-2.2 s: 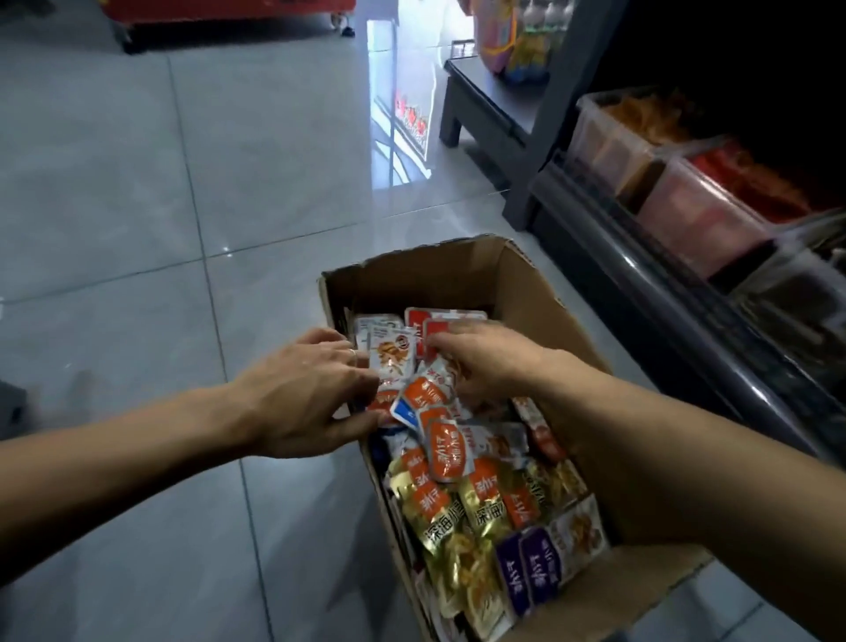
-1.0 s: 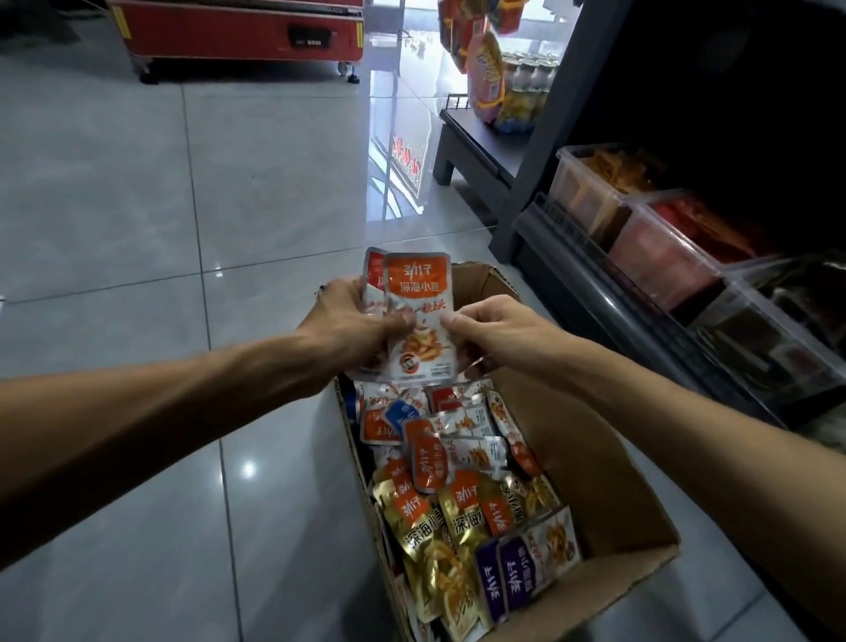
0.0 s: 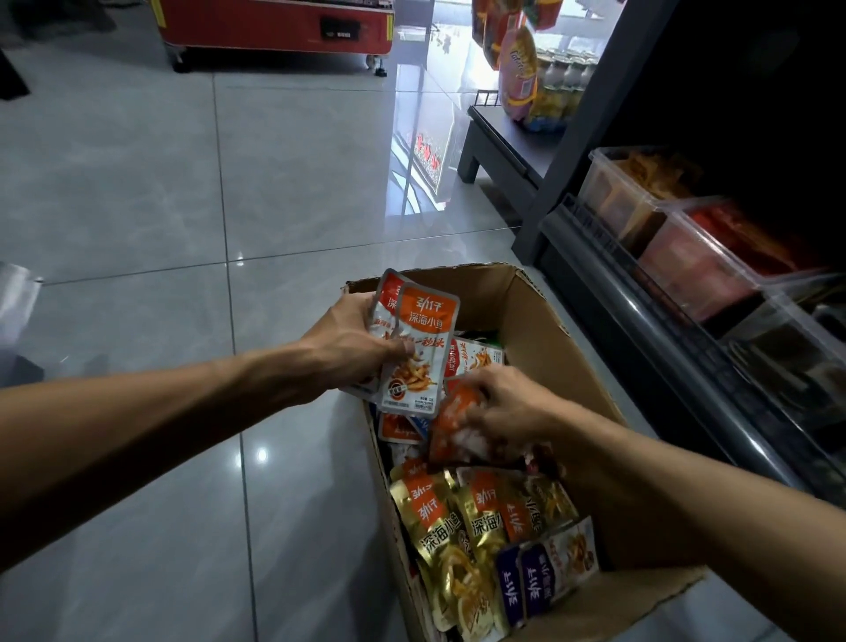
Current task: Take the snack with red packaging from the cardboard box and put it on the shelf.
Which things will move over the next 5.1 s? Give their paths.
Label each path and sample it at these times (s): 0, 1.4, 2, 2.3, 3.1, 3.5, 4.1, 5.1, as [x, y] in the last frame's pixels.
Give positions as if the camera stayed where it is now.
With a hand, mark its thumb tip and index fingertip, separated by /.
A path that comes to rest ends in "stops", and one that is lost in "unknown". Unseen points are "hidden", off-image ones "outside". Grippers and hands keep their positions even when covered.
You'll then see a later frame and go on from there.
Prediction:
orange-and-white snack packet: [419, 351] outside outside outside outside outside outside outside
red-and-white snack packet: [381, 318] outside outside outside hidden hidden hidden hidden
pair of orange-and-white snack packets: [469, 424] outside outside hidden hidden hidden hidden outside
left hand: [419, 338]/[413, 319] outside outside outside unknown
right hand: [455, 415]/[448, 397] outside outside outside unknown

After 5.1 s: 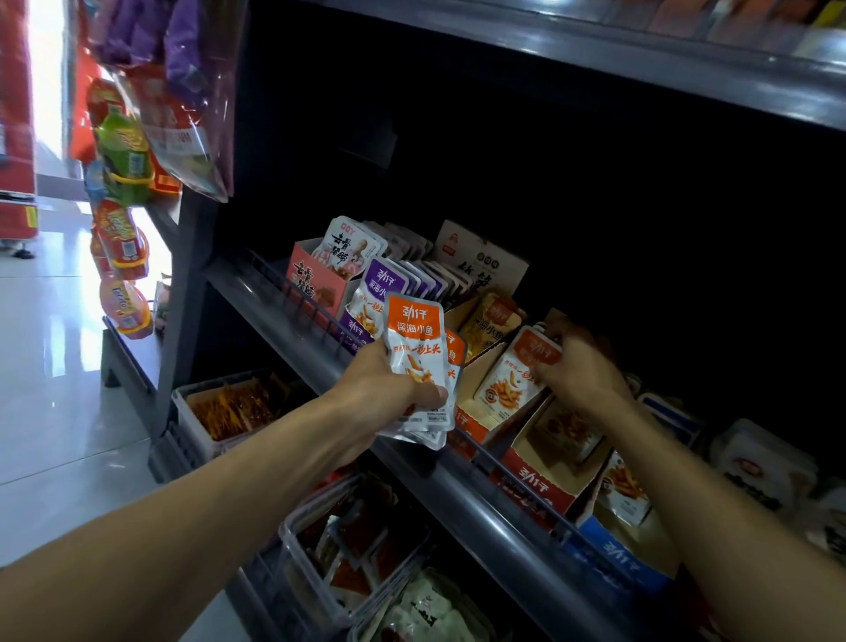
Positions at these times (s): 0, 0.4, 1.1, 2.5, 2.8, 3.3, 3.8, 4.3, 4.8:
orange-and-white snack packet: [418, 363] [426, 377] [475, 387] [526, 353] [510, 377] [511, 374] [515, 371] stops
red-and-white snack packet: hidden hidden [430, 362] [396, 382] [392, 384] [418, 395] [507, 411] [585, 402] [635, 381]
left hand: [445, 403]/[439, 365] [445, 427]/[445, 377] [466, 406]/[455, 362] [417, 373]/[415, 367] [414, 374]/[412, 368] [443, 396]/[442, 384] [509, 446]/[515, 404] [564, 461]/[568, 404] [541, 427]/[544, 404]
right hand: [531, 362]/[543, 344] [505, 315]/[516, 302] [487, 361]/[495, 353] [536, 331]/[551, 308] [521, 360]/[533, 328] [528, 347]/[542, 330] [536, 391]/[539, 386] [622, 391]/[619, 387] [665, 369]/[669, 368]

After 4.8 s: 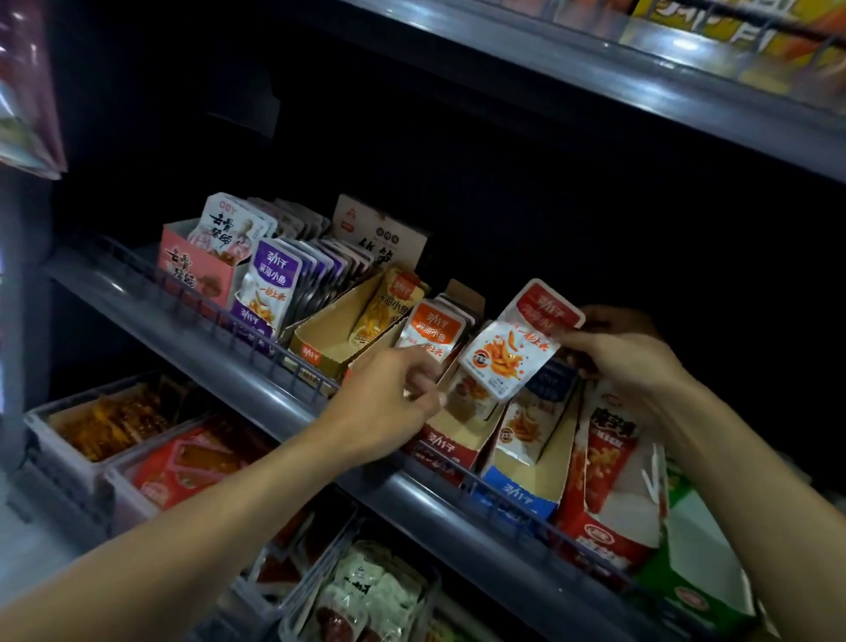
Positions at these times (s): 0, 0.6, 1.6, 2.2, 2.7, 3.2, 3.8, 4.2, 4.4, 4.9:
red-and-white snack packet: [521, 340] [478, 377] [486, 370] [471, 384] stops
left hand: [444, 394]/[446, 372] [443, 426]/[443, 400] [440, 430]/[441, 395] [313, 499]/[323, 454] outside outside outside outside outside outside
right hand: [545, 327]/[549, 325] [490, 357]/[504, 349] [501, 357]/[515, 329] [343, 401]/[355, 380] outside outside outside outside outside outside

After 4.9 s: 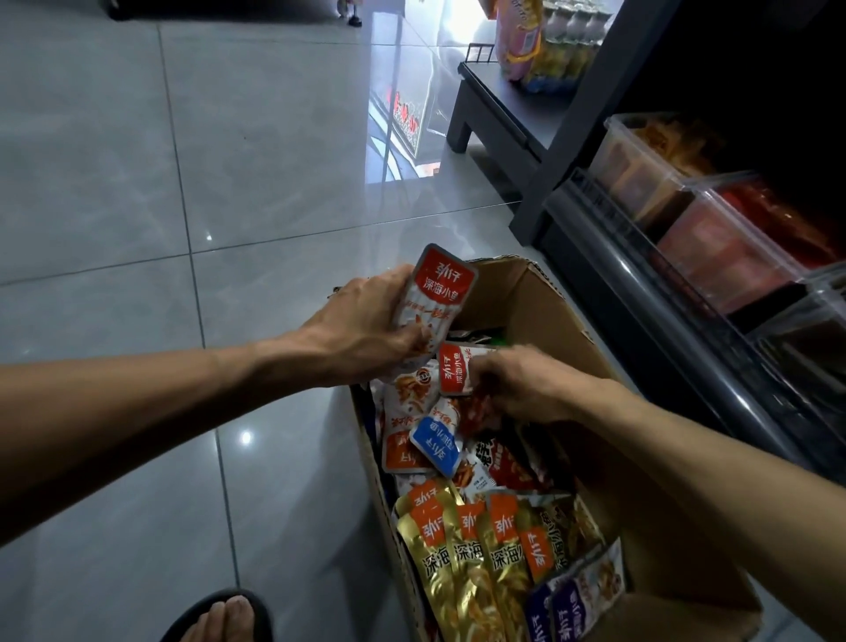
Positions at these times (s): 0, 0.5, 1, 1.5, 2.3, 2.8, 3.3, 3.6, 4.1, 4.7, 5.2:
red-and-white snack packet: [431, 304] [458, 271] [669, 307] outside hidden hidden hidden hidden hidden hidden hidden
pair of red-and-white snack packets: [482, 410] [574, 332] [842, 333] outside hidden hidden hidden hidden hidden hidden hidden
left hand: [434, 326]/[429, 288] [467, 282]/[451, 238] [724, 303]/[702, 310] outside outside unknown
right hand: [480, 399]/[463, 377] [571, 305]/[563, 297] [753, 294]/[730, 266] outside outside unknown

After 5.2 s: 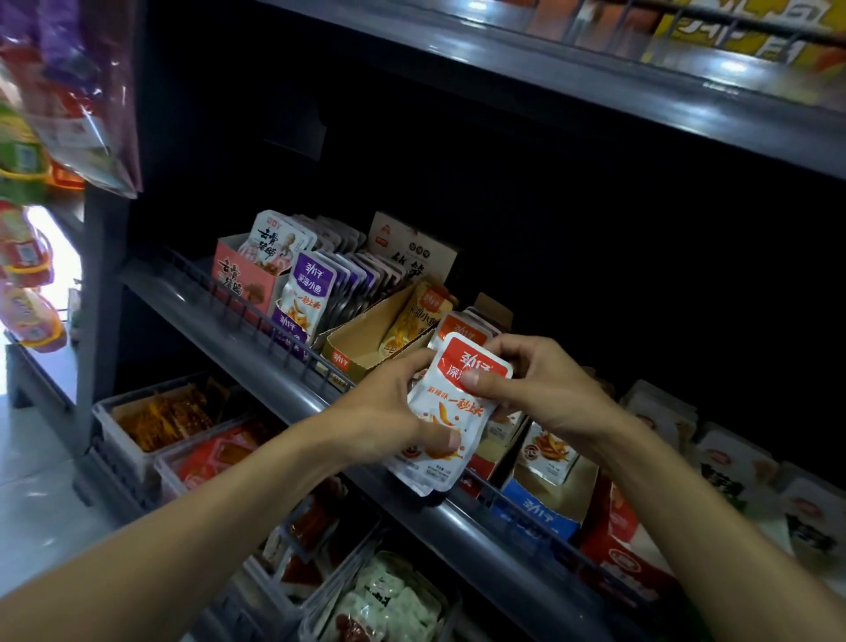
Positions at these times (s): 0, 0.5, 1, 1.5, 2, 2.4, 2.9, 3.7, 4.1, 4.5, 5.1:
red-and-white snack packet: [449, 410] [451, 382] [535, 345] [532, 363] [501, 396] [503, 396] [505, 395] [437, 406] hidden hidden hidden
left hand: [459, 444]/[463, 372] [427, 427]/[431, 401] [449, 404]/[446, 379] [458, 443]/[467, 417] [468, 458]/[473, 415] [465, 454]/[470, 416] [463, 450]/[468, 405] [113, 523]/[161, 479] outside outside outside
right hand: [460, 371]/[462, 362] [466, 375]/[470, 346] [535, 336]/[552, 324] [531, 354]/[543, 341] [506, 384]/[519, 344] [509, 381]/[522, 346] [509, 375]/[524, 339] [199, 384]/[228, 349] outside outside outside

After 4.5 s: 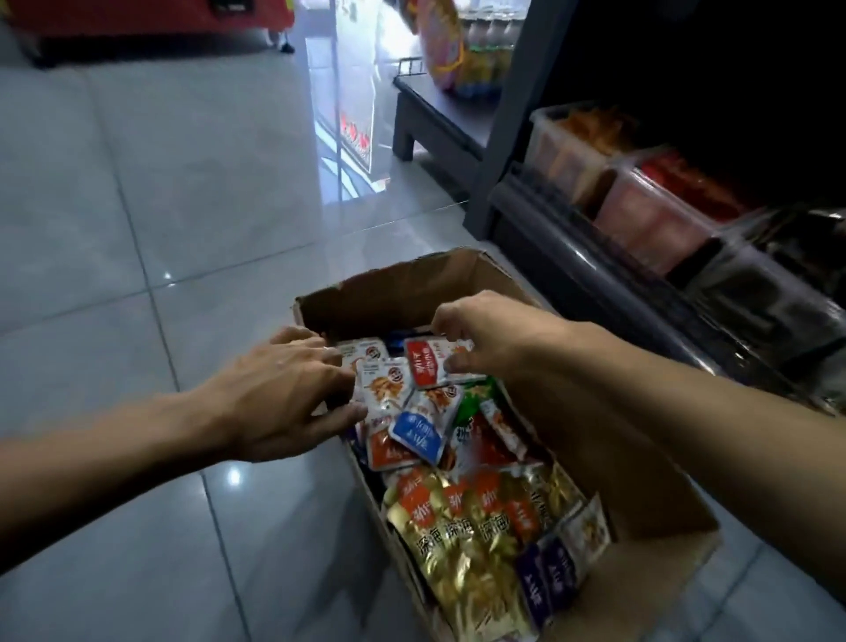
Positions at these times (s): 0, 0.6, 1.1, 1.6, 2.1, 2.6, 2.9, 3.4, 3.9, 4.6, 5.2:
red-and-white snack packet: [443, 360] [435, 342] [405, 332] [396, 333] [403, 236] [299, 229] [307, 225] [382, 196] [587, 57] outside outside
orange-and-white snack packet: hidden hidden [517, 416] [511, 415] [405, 301] [290, 295] [296, 290] [401, 245] [699, 135] outside hidden
pair of orange-and-white snack packets: [386, 410] [386, 410] [386, 410] [386, 410] [386, 410] [390, 404] [400, 392] [517, 232] [775, 57] outside hidden
left hand: [375, 404]/[347, 408] [377, 393]/[357, 399] [404, 358]/[400, 330] [388, 355]/[386, 335] [402, 292]/[394, 267] [297, 285]/[282, 252] [307, 281]/[293, 251] [404, 236]/[384, 149] [731, 88]/[704, 82] outside unknown
right hand: [443, 359]/[434, 328] [438, 335]/[443, 330] [438, 341]/[434, 331] [508, 424]/[518, 422] [432, 312]/[432, 320] [378, 416]/[370, 323] [389, 380]/[393, 346] [540, 223]/[535, 217] [765, 108]/[732, 108] outside unknown

